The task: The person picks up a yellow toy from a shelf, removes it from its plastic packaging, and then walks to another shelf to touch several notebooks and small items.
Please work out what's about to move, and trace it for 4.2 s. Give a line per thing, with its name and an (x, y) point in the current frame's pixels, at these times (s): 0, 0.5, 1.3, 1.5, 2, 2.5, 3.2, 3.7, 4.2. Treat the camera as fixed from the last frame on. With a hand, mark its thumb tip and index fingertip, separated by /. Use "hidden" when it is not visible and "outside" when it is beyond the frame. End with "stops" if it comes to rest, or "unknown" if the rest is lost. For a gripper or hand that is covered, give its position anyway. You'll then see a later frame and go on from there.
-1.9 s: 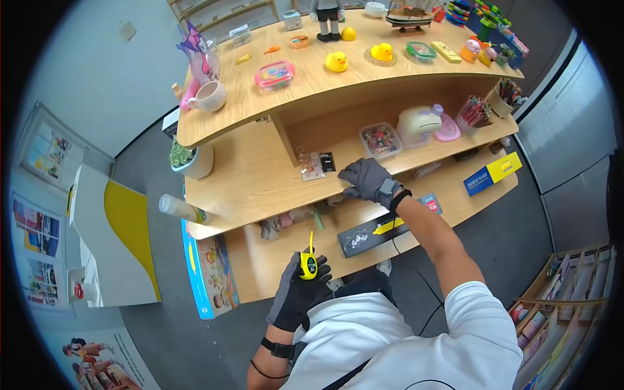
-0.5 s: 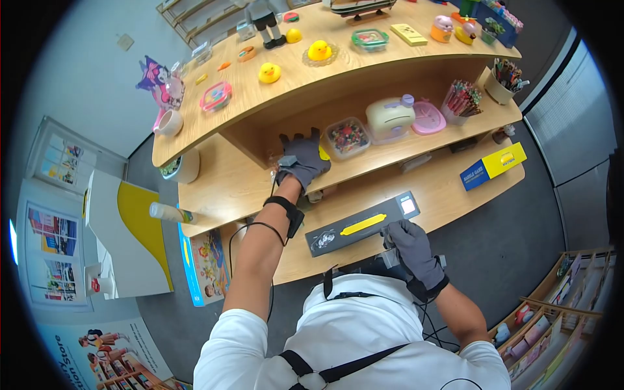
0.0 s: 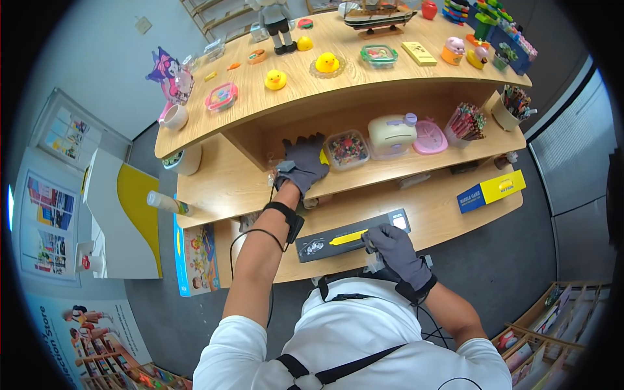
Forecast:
small clear packet with a round gold item: (368, 240) (367, 242) (391, 263) (397, 263) (408, 265) (407, 263) hidden hidden hidden
left hand: (324, 164)/(321, 136) (341, 166)/(335, 130) (352, 171)/(354, 132) (372, 155)/(369, 113) (400, 145)/(393, 113) (401, 149)/(392, 113) (401, 265)/(402, 251) (392, 271)/(390, 258) (395, 272)/(394, 261)
right hand: (371, 233)/(368, 241) (368, 240)/(368, 243) (393, 256)/(389, 256) (396, 262)/(393, 259) (408, 264)/(408, 261) (407, 265)/(404, 259) (443, 175)/(444, 158) (445, 173)/(441, 150) (444, 168)/(439, 152)

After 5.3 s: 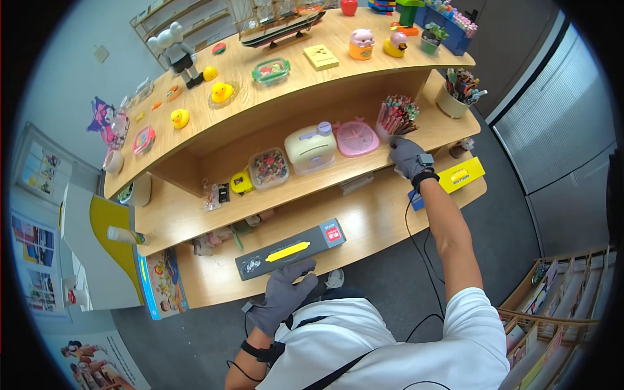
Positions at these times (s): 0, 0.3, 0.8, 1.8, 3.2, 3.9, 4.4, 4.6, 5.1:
small clear packet with a round gold item: hidden hidden (272, 272) (206, 310) outside outside (514, 381) (515, 382) (526, 361)
left hand: (313, 279)/(312, 266) (308, 280)/(307, 269) (268, 266)/(287, 261) (195, 305)/(211, 302) outside outside (508, 383)/(509, 385) (512, 378)/(516, 376) (524, 359)/(524, 360)
right hand: (396, 148)/(394, 144) (394, 148)/(392, 143) (270, 257)/(267, 248) (207, 304)/(210, 294) outside outside outside outside/(519, 388) (525, 365)/(526, 366)

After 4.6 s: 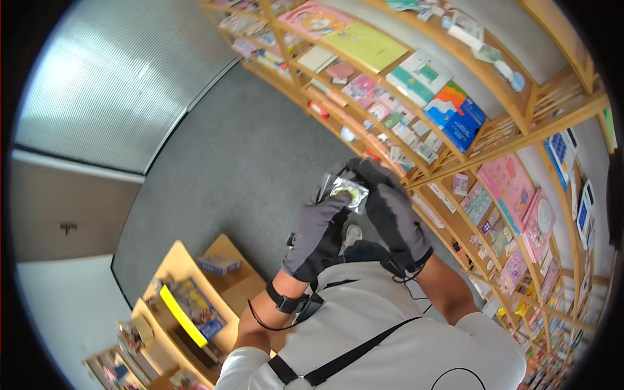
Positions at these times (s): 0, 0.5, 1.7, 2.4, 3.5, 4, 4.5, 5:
small clear packet with a round gold item: (348, 194) (309, 160) (265, 206) (272, 233) hidden hidden (395, 337) (403, 385)
left hand: (343, 202)/(342, 179) (307, 168)/(310, 164) (264, 220)/(273, 213) (279, 246)/(292, 242) (333, 230)/(334, 254) (355, 273)/(343, 290) (391, 350)/(401, 342) (407, 387)/(410, 385)
right hand: (368, 196)/(366, 167) (314, 171)/(319, 154) (278, 205)/(279, 191) (280, 242)/(281, 230) (318, 260)/(327, 248) (338, 278)/(343, 275) (390, 338)/(385, 334) (402, 387)/(399, 383)

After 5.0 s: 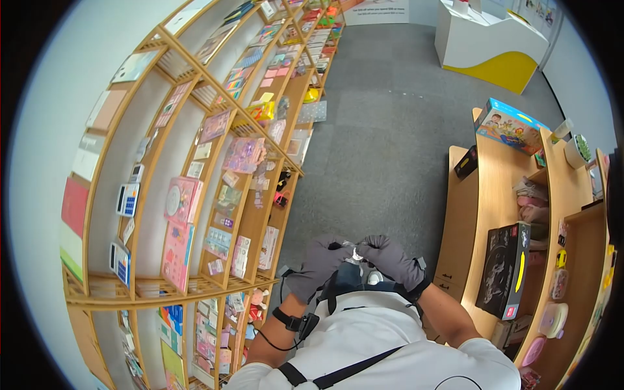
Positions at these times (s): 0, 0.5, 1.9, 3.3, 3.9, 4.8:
small clear packet with a round gold item: (355, 253) (364, 160) (394, 32) (385, 2) (378, 8) (357, 27)
left hand: (351, 250)/(350, 244) (366, 162)/(368, 163) (390, 31)/(392, 31) (382, 5)/(383, 6) (374, 13)/(375, 14) (356, 30)/(355, 31)
right hand: (359, 251)/(358, 256) (371, 157)/(371, 164) (398, 29)/(395, 30) outside (379, 2)/(374, 4) (358, 22)/(353, 24)

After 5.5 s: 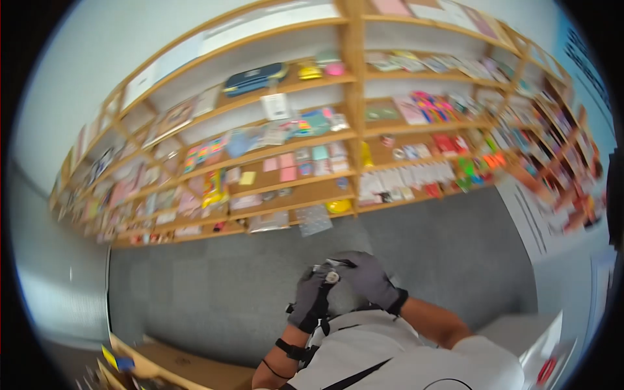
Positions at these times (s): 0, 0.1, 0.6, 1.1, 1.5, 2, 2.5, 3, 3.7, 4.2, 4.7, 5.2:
small clear packet with a round gold item: (332, 276) (335, 273) (315, 292) (252, 304) (218, 332) (172, 322) (141, 302) (116, 297) (97, 280) (95, 273) (87, 270) (85, 268)
left hand: (328, 272)/(328, 269) (326, 270)/(330, 271) (302, 296)/(308, 293) (233, 310)/(238, 309) (196, 341)/(200, 339) (152, 324)/(156, 324) (127, 307)/(127, 305) (102, 300)/(103, 298) (84, 276)/(85, 276) (85, 271)/(86, 271) (84, 280)/(84, 279) (106, 305)/(107, 307)
right hand: (338, 267)/(333, 257) (342, 271)/(336, 262) (319, 282)/(312, 275) (241, 313)/(239, 304) (201, 344)/(202, 341) (147, 320)/(150, 320) (123, 301)/(124, 302) (102, 294)/(103, 293) (84, 272)/(84, 274) (84, 268)/(86, 268) (78, 265)/(80, 266) (78, 262)/(79, 263)

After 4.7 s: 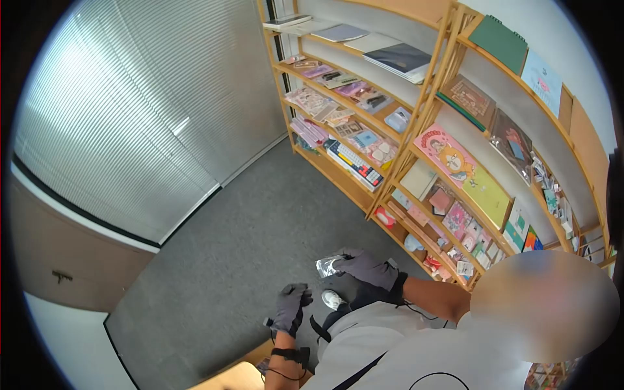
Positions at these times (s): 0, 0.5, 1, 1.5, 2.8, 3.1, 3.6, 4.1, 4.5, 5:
small clear packet with a round gold item: (329, 265) (286, 212) (297, 120) (375, 110) hidden (387, 116) stops
left hand: (302, 287)/(304, 288) (285, 318)/(278, 318) (233, 217)/(235, 220) (227, 184)/(228, 185) (247, 146)/(248, 149) (246, 150)/(247, 153) (245, 159)/(245, 162) (250, 161)/(251, 164) (255, 153)/(256, 156) (247, 155)/(249, 157)
right hand: (336, 265)/(333, 262) (293, 206)/(292, 209) (302, 116)/(304, 121) (377, 105)/(383, 109) (420, 122)/(424, 111) (425, 135)/(433, 132) (397, 119)/(404, 119) (380, 106)/(389, 105) (346, 76)/(356, 67) (328, 79)/(341, 74)

